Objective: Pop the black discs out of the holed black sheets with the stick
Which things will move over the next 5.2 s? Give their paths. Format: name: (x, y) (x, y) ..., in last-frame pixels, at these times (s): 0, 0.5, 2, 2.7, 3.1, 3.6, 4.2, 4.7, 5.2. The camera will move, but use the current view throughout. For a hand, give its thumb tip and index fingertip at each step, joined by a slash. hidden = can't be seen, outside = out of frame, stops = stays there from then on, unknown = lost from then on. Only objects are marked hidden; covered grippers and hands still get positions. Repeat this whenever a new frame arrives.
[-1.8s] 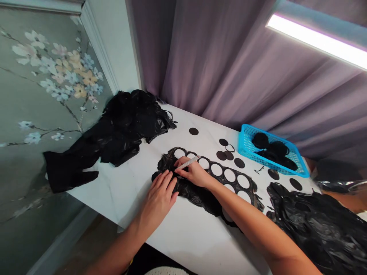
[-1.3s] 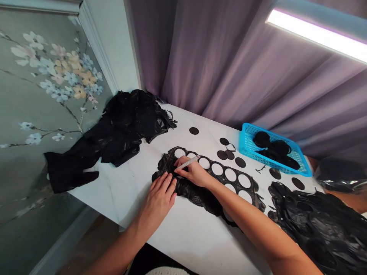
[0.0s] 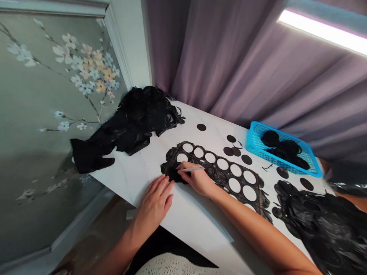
white stick tool: (192, 170) (190, 171) outside (262, 214) (257, 216) (239, 233) (269, 224) (254, 222) (243, 237)
left hand: (171, 195)/(175, 183) (171, 194)/(175, 183) (173, 185)/(176, 178) (219, 212)/(229, 204) (219, 213)/(228, 203) (222, 211)/(228, 205) (220, 210)/(230, 204) stops
right hand: (179, 171)/(179, 174) (177, 177)/(181, 180) (365, 235)/(355, 236) (242, 202)/(244, 208) (237, 205)/(241, 211) (231, 208)/(226, 208) (247, 210)/(249, 217) (237, 207)/(236, 211) (232, 207)/(229, 209)

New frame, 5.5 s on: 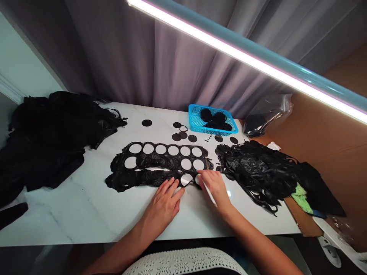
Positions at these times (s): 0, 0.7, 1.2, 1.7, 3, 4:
white stick tool: (210, 195) (222, 182) (223, 186) (223, 187) (239, 189) (224, 185)
thin black ring: (187, 180) (194, 185) (197, 195) (197, 196) hidden hidden
left hand: (176, 198)/(184, 190) (191, 184)/(193, 172) (194, 189)/(198, 180) (192, 190)/(197, 180) (194, 202)/(202, 188) (190, 202)/(199, 192)
right hand: (200, 177)/(197, 179) (207, 182)/(210, 188) (212, 186)/(215, 191) (212, 187)/(214, 192) (218, 183)/(218, 187) (218, 171)/(215, 174)

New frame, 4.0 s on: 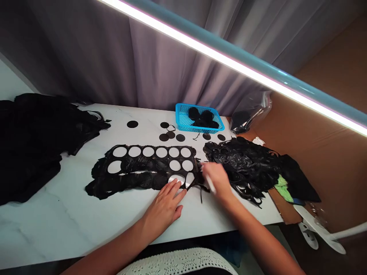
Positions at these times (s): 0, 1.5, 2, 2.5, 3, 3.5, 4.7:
white stick tool: (210, 184) (218, 140) (199, 151) (195, 162) (190, 143) (184, 153) (187, 165)
left hand: (178, 204)/(187, 193) (183, 200)/(189, 187) (181, 178)/(184, 166) (181, 179)/(185, 166) (172, 178)/(175, 165) (171, 179)/(174, 166) (168, 190)/(172, 176)
right hand: (204, 170)/(202, 174) (209, 137)/(208, 141) (186, 155)/(189, 158) (189, 153)/(190, 155) (181, 145)/(185, 148) (174, 157)/(179, 159) (175, 170)/(181, 173)

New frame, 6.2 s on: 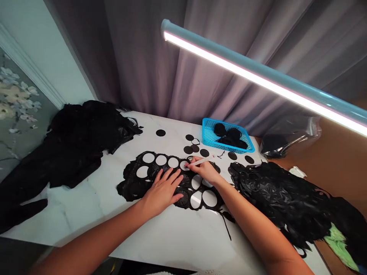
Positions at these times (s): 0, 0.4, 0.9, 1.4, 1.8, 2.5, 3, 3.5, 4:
white stick tool: (200, 162) (199, 167) (210, 150) (214, 147) (184, 161) (187, 160) (186, 139) (173, 156) (180, 148)
bunch of thin black rings: hidden hidden hidden (197, 151) (172, 162) (179, 152) (172, 146) (159, 162) (170, 148)
left hand: (182, 193)/(184, 178) (184, 194)/(186, 178) (184, 196)/(186, 180) (179, 194)/(181, 177) (171, 191)/(172, 177) (172, 193)/(174, 179) (167, 193)/(169, 177) (166, 194)/(164, 177) (166, 194)/(164, 177)
right hand: (188, 165)/(193, 167) (187, 169)/(192, 172) (204, 148)/(204, 152) (198, 147)/(203, 150) (172, 167)/(179, 169) (183, 153)/(184, 155) (172, 143)/(178, 144) (160, 164)/(167, 164) (166, 152)/(173, 153)

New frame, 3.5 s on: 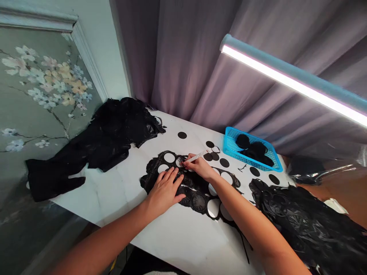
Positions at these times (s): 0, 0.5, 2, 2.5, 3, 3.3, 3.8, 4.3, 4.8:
white stick tool: (196, 157) (205, 151) (206, 140) (211, 166) (230, 191) (239, 194) (234, 215) (253, 217) (254, 217)
bunch of thin black rings: (182, 161) (194, 149) (196, 142) (190, 168) (203, 202) (203, 198) (202, 222) (216, 216) (220, 215)
left hand: (184, 193)/(183, 176) (183, 193)/(183, 177) (182, 195)/(184, 178) (181, 174)/(183, 167) (198, 190)/(200, 194) (190, 183)/(190, 188) (212, 219)/(215, 205) (210, 211)/(221, 199) (199, 180)/(225, 196)
right hand: (183, 163)/(188, 164) (191, 152)/(196, 155) (198, 139)/(201, 142) (197, 170)/(202, 173) (216, 193)/(219, 196) (221, 191)/(225, 196) (217, 220)/(220, 223) (241, 219)/(242, 223) (244, 222)/(243, 223)

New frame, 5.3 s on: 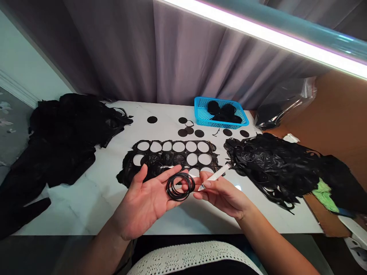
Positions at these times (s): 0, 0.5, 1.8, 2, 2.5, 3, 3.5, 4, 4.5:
white stick tool: (215, 176) (202, 234) (198, 194) (206, 182) (233, 144) (250, 111) (174, 148) (148, 163) (149, 183)
bunch of thin black rings: (180, 186) (172, 190) (170, 190) (176, 182) hidden hidden hidden hidden hidden
left hand: (150, 163)/(184, 166) (163, 168)/(188, 172) (160, 164)/(180, 160) (162, 161)/(182, 157) (179, 170)/(181, 156) (172, 194)/(178, 180) (142, 190)/(142, 176) (145, 192)/(145, 178) (144, 192)/(145, 181)
right hand: (205, 183)/(209, 186) (184, 211)/(181, 220) (178, 183)/(179, 186) (184, 174)/(187, 178) (210, 141)/(216, 148) (241, 114)/(244, 115) (160, 154)/(165, 156) (139, 171)/(144, 171) (138, 174)/(140, 178)

